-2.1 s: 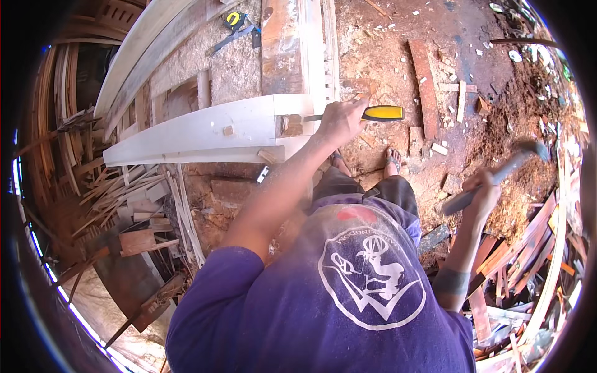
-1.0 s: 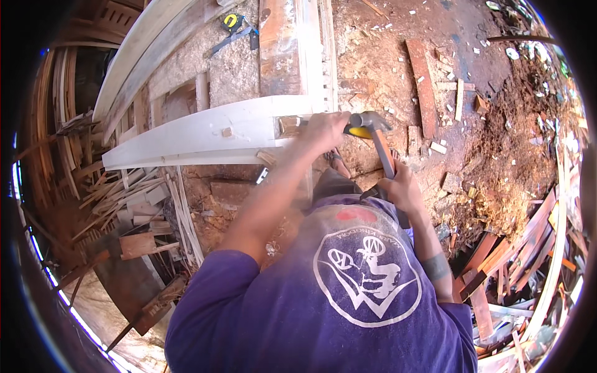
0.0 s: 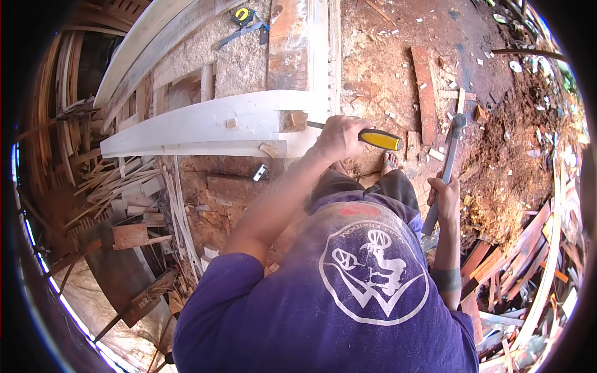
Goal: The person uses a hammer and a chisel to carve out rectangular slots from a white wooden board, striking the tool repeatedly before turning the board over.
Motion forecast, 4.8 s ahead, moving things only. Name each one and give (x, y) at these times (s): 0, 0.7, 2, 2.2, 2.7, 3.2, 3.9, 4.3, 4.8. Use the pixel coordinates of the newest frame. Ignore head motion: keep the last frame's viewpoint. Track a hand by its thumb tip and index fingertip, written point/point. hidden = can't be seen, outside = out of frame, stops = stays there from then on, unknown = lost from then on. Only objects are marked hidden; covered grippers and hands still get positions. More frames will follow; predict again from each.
yellow and black handled chisel: (364, 135) (367, 130) (365, 126) (364, 127) (364, 127) (356, 128) (331, 125) (282, 84) (369, 135)
claw hammer with orange and gray handle: (449, 168) (481, 174) (412, 163) (496, 188) (449, 180) (392, 161) (458, 167) (461, 171) (452, 176)
left hand: (367, 138)/(370, 129) (365, 136)/(368, 123) (363, 136)/(363, 126) (363, 136)/(361, 125) (362, 130)/(363, 123) (349, 132)/(351, 125) (333, 129)/(333, 127) (307, 87)/(301, 87) (368, 140)/(371, 132)
right hand: (433, 178)/(436, 179) (463, 175)/(465, 177) (403, 188)/(403, 182) (481, 181)/(478, 179) (418, 179)/(419, 178) (397, 183)/(402, 175) (440, 178)/(442, 177) (444, 178)/(446, 180) (434, 183)/(438, 186)

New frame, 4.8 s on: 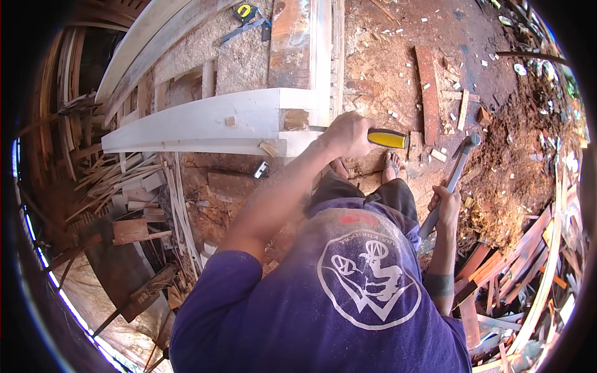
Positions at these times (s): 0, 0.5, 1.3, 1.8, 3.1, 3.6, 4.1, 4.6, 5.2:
yellow and black handled chisel: (371, 135) (375, 137) (374, 131) (370, 129) (354, 133) (227, 125) (251, 133) (244, 131) (240, 123)
claw hammer with orange and gray handle: (454, 179) (478, 193) (450, 176) (481, 188) (453, 161) (440, 135) (457, 154) (453, 148) (436, 132)
left hand: (370, 140)/(373, 132) (366, 142)/(368, 135) (362, 136)/(361, 133) (355, 136)/(356, 133) (347, 137)/(348, 132) (248, 111)/(243, 124) (273, 124)/(267, 126) (232, 111)/(239, 126) (261, 115)/(252, 112)
right hand: (436, 185)/(439, 189) (459, 190)/(460, 191) (431, 186)/(434, 189) (464, 185)/(463, 186) (435, 171)/(439, 171) (426, 148)/(430, 149) (444, 166)/(447, 169) (441, 156)/(443, 160) (424, 146)/(429, 152)

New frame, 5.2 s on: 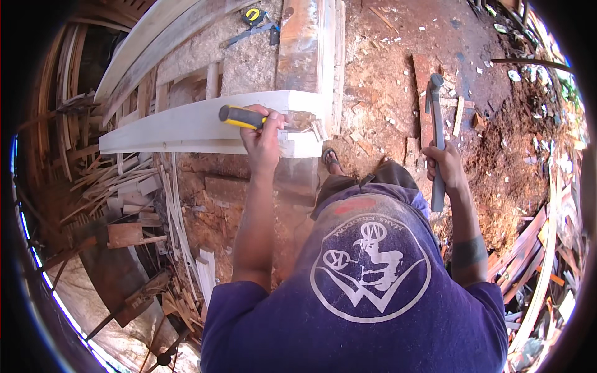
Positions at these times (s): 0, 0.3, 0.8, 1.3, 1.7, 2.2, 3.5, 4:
yellow and black handled chisel: (254, 121) (261, 124) (260, 122) (268, 121) (272, 126) (275, 133) (266, 124) (272, 127)
claw hammer with orange and gray handle: (437, 135) (414, 109) (274, 44) (271, 54) (264, 56) (338, 88) (303, 36) (257, 66)
left hand: (275, 114)/(266, 111) (283, 110)/(279, 121) (281, 104)/(283, 121) (287, 106)/(284, 120) (289, 111)/(286, 123) (293, 119)/(291, 128) (287, 107)/(283, 125) (291, 111)/(290, 128)
right hand: (426, 148)/(431, 154) (410, 133)/(417, 136) (354, 80)/(348, 69) (347, 87)/(344, 69) (336, 79)/(332, 65) (387, 124)/(377, 115) (364, 76)/(361, 69) (343, 99)/(340, 81)

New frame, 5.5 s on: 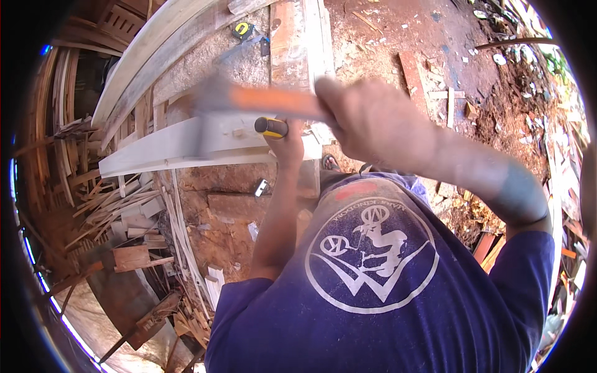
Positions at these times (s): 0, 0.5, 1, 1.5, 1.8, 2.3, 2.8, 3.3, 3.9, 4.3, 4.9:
yellow and black handled chisel: (277, 129) (279, 148) (251, 135) (261, 120) (268, 132) (267, 138) (268, 141) (263, 150) (251, 127) (276, 140) (278, 145)
claw hammer with orange and gray handle: (271, 101) (345, 41) (430, 75) (363, 39) (304, 107) (307, 107) (396, 94) (429, 106) (418, 102) (378, 67) (334, 64)
left hand: (292, 114)/(296, 126) (299, 132)/(300, 140) (271, 116)/(275, 130) (280, 107)/(278, 124) (286, 115)/(285, 131) (286, 126)/(286, 130) (293, 133)/(284, 136) (286, 137)/(284, 139) (270, 116)/(268, 124) (297, 129)/(292, 137) (301, 137)/(299, 141)
right hand: (339, 107)/(335, 95) (390, 95)/(383, 84) (423, 102)/(425, 104) (388, 79)/(390, 75) (351, 117)/(345, 101) (360, 122)/(357, 114) (400, 122)/(403, 120) (421, 128)/(424, 130) (412, 128)/(417, 131) (401, 103)/(404, 101) (385, 103)/(386, 98)

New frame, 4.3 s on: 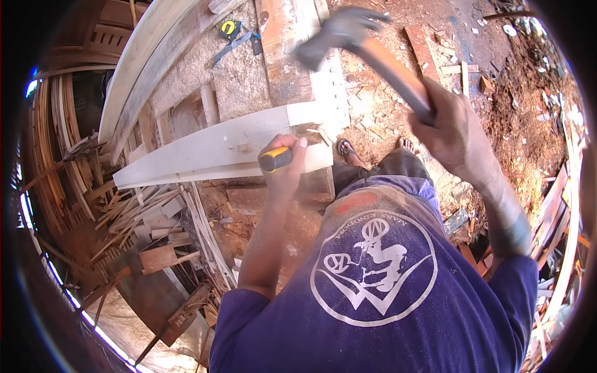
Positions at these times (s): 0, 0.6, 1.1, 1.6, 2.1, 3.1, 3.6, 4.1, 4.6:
yellow and black handled chisel: (281, 156) (283, 160) (273, 171) (247, 177) (275, 169) (274, 149) (281, 160) (278, 152) (284, 170)
claw hammer with orange and gray handle: (387, 69) (331, 77) (440, 99) (436, 103) (467, 128) (422, 118) (237, 173) (223, 151) (421, 105)
left hand: (302, 141)/(298, 149) (307, 148)/(305, 153) (295, 152)/(295, 160) (259, 158)/(262, 164) (292, 156)/(277, 155) (296, 135)/(292, 152) (299, 144)/(297, 156) (300, 141)/(298, 147) (302, 148)/(299, 161)
right hand: (416, 115)/(420, 110) (397, 121)/(399, 114) (451, 137)/(451, 129) (438, 139)/(440, 133) (460, 157)/(461, 146) (440, 154)/(445, 148) (369, 196)/(372, 172) (344, 190)/(344, 152) (441, 147)/(441, 135)

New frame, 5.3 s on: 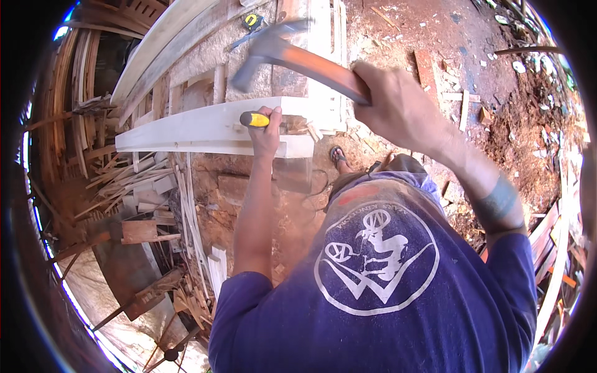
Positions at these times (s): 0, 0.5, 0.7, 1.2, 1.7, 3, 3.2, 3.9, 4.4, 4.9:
yellow and black handled chisel: (261, 119) (260, 123) (263, 121) (263, 136) (263, 114) (260, 126) (268, 123) (268, 121) (268, 115) (250, 107)
claw hammer with orange and gray handle: (315, 67) (226, 75) (260, 107) (365, 59) (345, 65) (337, 45) (306, 65) (287, 109) (359, 64) (373, 75)
left hand: (278, 109)/(275, 120) (278, 114)/(273, 115) (278, 112)/(274, 107) (280, 120)/(279, 131) (279, 100)/(276, 112) (278, 109)/(276, 119) (284, 108)/(281, 117) (284, 107)/(281, 113) (286, 101)/(282, 114) (269, 93)/(265, 106)
right hand: (363, 99)/(365, 90) (299, 98)/(292, 79) (305, 114)/(305, 99) (384, 95)/(391, 89) (373, 98)/(377, 93) (370, 82)/(373, 76) (352, 93)/(352, 83) (322, 111)/(315, 97) (379, 100)/(383, 93) (374, 102)/(382, 98)

